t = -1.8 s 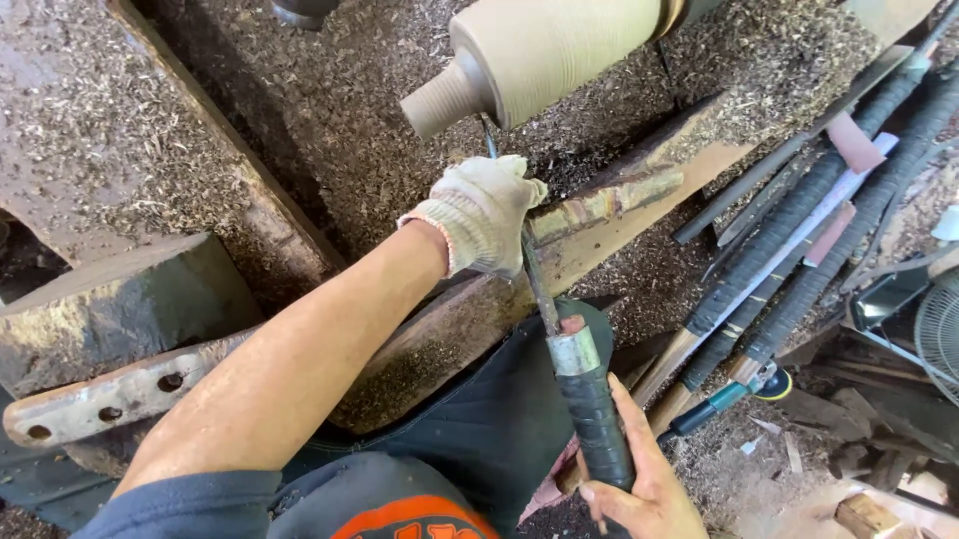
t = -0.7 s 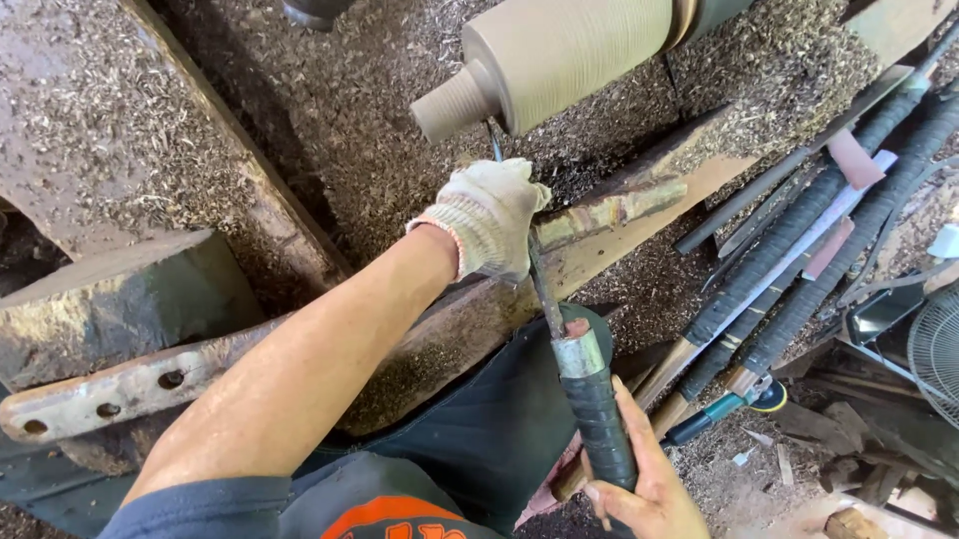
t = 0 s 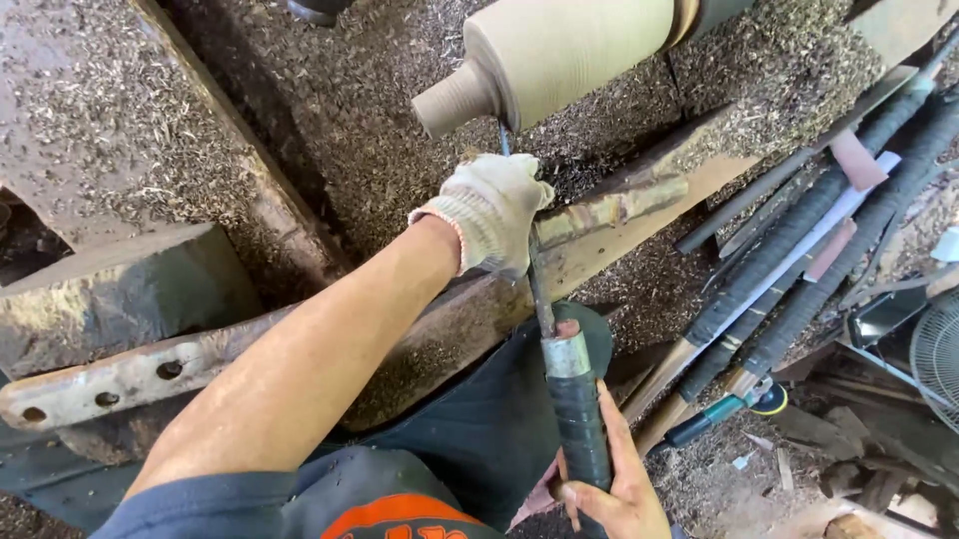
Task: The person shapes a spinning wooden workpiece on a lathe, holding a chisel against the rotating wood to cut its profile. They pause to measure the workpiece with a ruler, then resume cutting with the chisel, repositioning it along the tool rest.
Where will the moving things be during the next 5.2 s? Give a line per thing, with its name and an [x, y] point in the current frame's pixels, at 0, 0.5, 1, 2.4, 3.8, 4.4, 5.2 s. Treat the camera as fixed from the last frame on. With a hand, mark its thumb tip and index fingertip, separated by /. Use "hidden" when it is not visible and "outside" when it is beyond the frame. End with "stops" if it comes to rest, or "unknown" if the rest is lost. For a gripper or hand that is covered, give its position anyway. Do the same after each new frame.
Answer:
left hand: [507, 261]/[526, 214] [509, 266]/[521, 215] [508, 271]/[520, 219] [510, 269]/[516, 223] [502, 254]/[510, 222] [498, 253]/[503, 226] [499, 256]/[511, 221]
right hand: [566, 494]/[600, 383] [594, 489]/[615, 369] [573, 492]/[605, 380] [580, 486]/[608, 379] [565, 512]/[600, 402] [562, 503]/[587, 399] [556, 500]/[589, 390]

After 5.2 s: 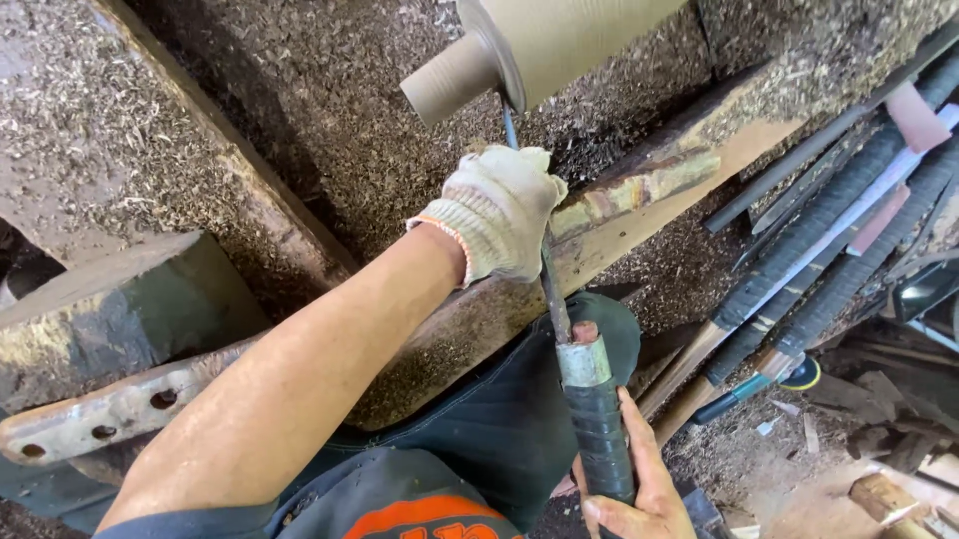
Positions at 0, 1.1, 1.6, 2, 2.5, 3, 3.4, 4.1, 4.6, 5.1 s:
turning chisel with black wrapped handle and metal ferrule: [583, 362] [641, 415] [627, 382] [636, 364] [639, 324] [639, 318] [631, 329] [601, 355] [573, 361] [567, 356]
left hand: [520, 255]/[532, 215] [452, 143]/[407, 60] [441, 190]/[448, 148] [530, 227]/[550, 190] [536, 245]/[524, 193] [537, 240]/[524, 185] [539, 248]/[527, 191] [527, 263]/[529, 202] [515, 262]/[534, 199] [509, 257]/[532, 202]
right hand: [585, 509]/[618, 389] [672, 438]/[644, 417] [679, 418]/[643, 436] [684, 493]/[688, 382] [701, 451]/[684, 346] [699, 441]/[688, 338] [682, 458]/[677, 353] [628, 491]/[643, 390] [586, 503]/[610, 405] [577, 498]/[597, 402]

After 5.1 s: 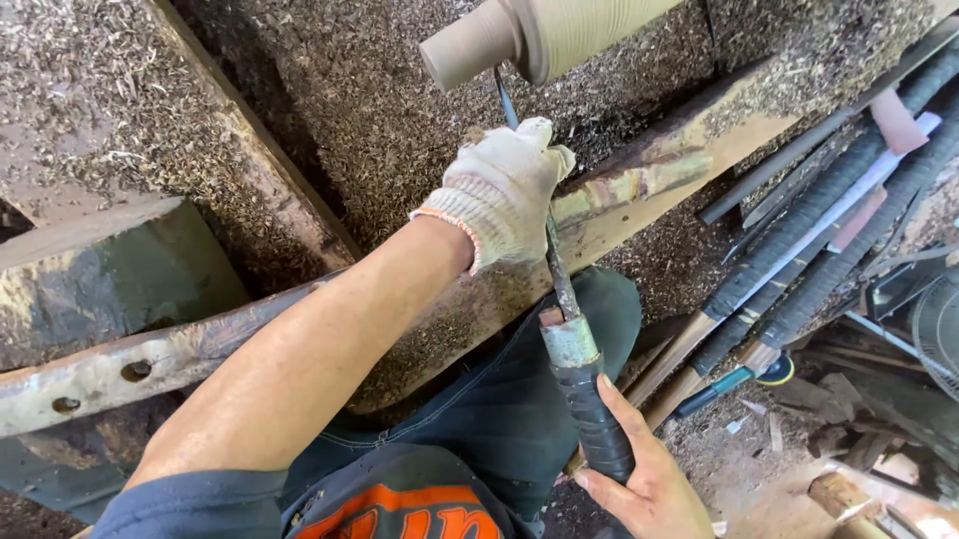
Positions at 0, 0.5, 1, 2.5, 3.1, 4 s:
turning chisel with black wrapped handle and metal ferrule: [569, 341] [556, 339] [743, 390] [680, 188] stops
white measuring tape ruler strip: [839, 210] [839, 210] [839, 210] [924, 358] [688, 23] [639, 33]
left hand: [526, 234]/[550, 180] [527, 231]/[562, 165] [512, 58]/outside [498, 135]/[516, 115] [510, 101]/[539, 75] [494, 119]/[510, 101]
right hand: [581, 480]/[601, 385] [554, 479]/[582, 378] [698, 492]/[679, 419] [892, 335]/[889, 297] [526, 16]/outside [499, 19]/outside

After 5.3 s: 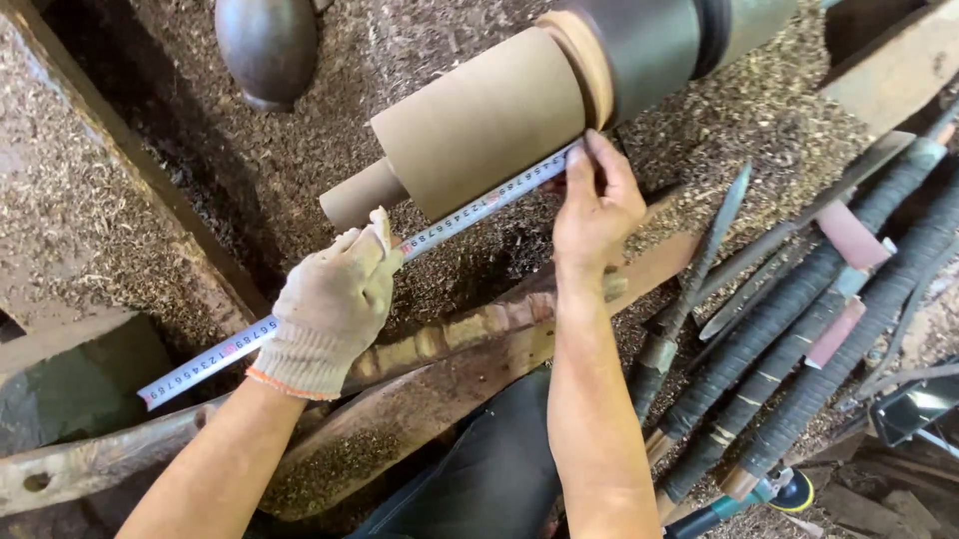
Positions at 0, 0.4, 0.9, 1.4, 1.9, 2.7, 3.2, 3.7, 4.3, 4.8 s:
turning chisel with black wrapped handle and metal ferrule: [658, 353] [658, 353] [658, 353] [658, 353] [658, 353] [619, 429] outside outside [556, 475] [534, 449]
white measuring tape ruler strip: [367, 271] [383, 266] [380, 266] [392, 278] [788, 304] [782, 389] stops
long wooden tool rest bar with holes: [352, 374] [352, 374] [352, 374] [352, 374] [352, 374] [352, 374] [352, 374] [296, 356] [348, 367] [356, 374]
left hand: [393, 258]/[382, 237] [377, 253]/[373, 212] [380, 253]/[366, 209] [398, 263]/[381, 250] [392, 217]/[342, 141] outside outside [230, 420]/[217, 376] [497, 330]/[540, 294] [499, 349]/[512, 304]
right hand: [577, 152]/[592, 132] [577, 147]/[587, 125] [573, 143]/[578, 123] [591, 190]/[629, 165] [729, 461]/[726, 453] outside outside outside outside/[586, 499] outside/[568, 471]

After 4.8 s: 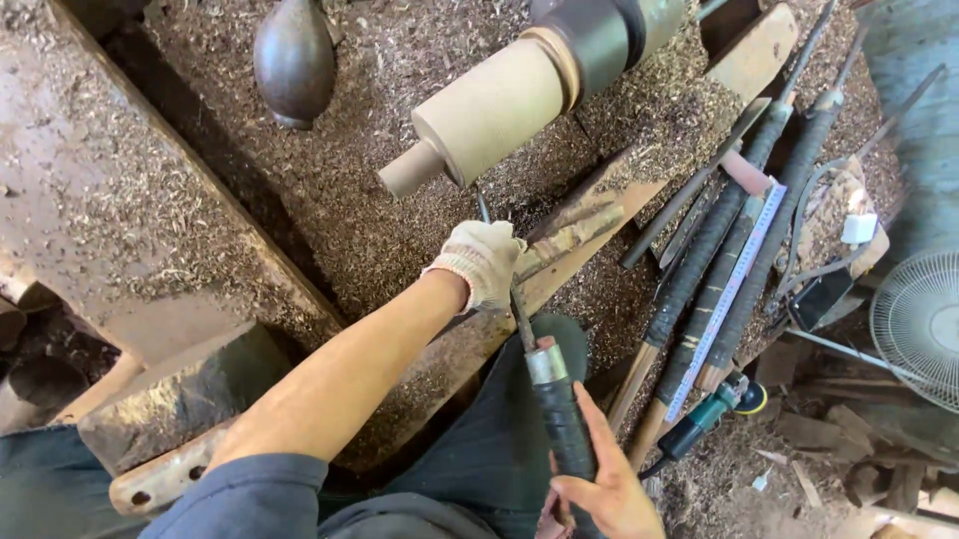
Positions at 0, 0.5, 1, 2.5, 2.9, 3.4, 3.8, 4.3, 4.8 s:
turning chisel with black wrapped handle and metal ferrule: [545, 365] [551, 360] [554, 362] [549, 356] [552, 353] [578, 340] [584, 337] [555, 355] [534, 362]
right hand: [555, 494]/[575, 387] [569, 481]/[582, 383] [569, 483]/[583, 381] [559, 477]/[576, 378] [566, 474]/[583, 380] [607, 454]/[607, 357] [624, 440]/[617, 347] [569, 473]/[584, 376] [537, 482]/[565, 386]

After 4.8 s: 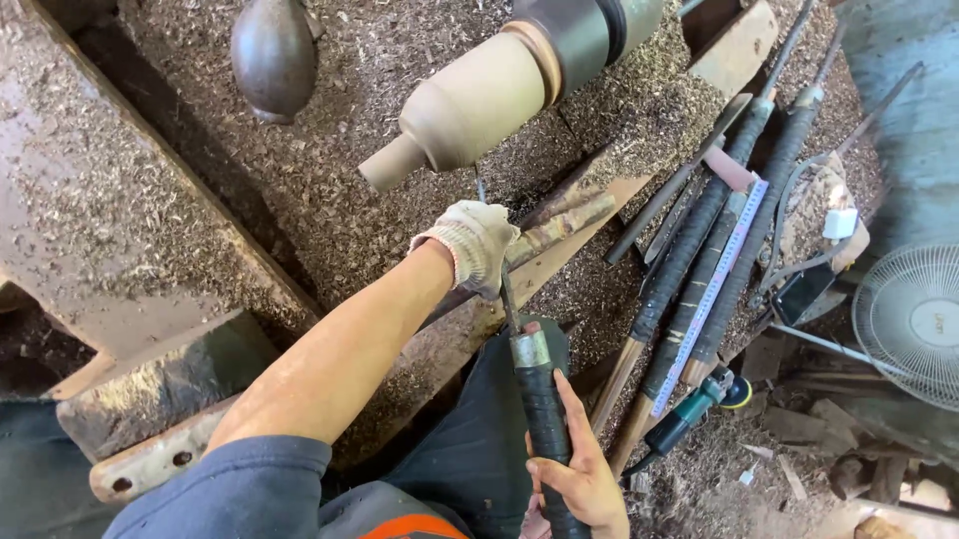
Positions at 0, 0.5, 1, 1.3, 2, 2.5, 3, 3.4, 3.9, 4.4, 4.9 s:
turning chisel with black wrapped handle and metal ferrule: [529, 349] [557, 336] [577, 324] [579, 322] [546, 339] [537, 341] [541, 309] [571, 353] [542, 349] [526, 349] [542, 342]
left hand: [484, 288]/[493, 252] [495, 285]/[491, 254] [509, 276]/[503, 248] [508, 276]/[498, 247] [491, 289]/[494, 251] [491, 289]/[497, 245] [508, 279]/[501, 244] [504, 257]/[502, 233] [492, 272]/[493, 250] [477, 282]/[479, 260] [484, 276]/[482, 258]
right hand: [532, 467]/[559, 372] [583, 454]/[590, 359] [612, 434]/[611, 341] [617, 427]/[612, 332] [556, 455]/[578, 364] [539, 456]/[571, 364] [577, 430]/[578, 337] [605, 475]/[602, 369] [562, 474]/[575, 368] [532, 471]/[556, 370] [564, 460]/[573, 365]

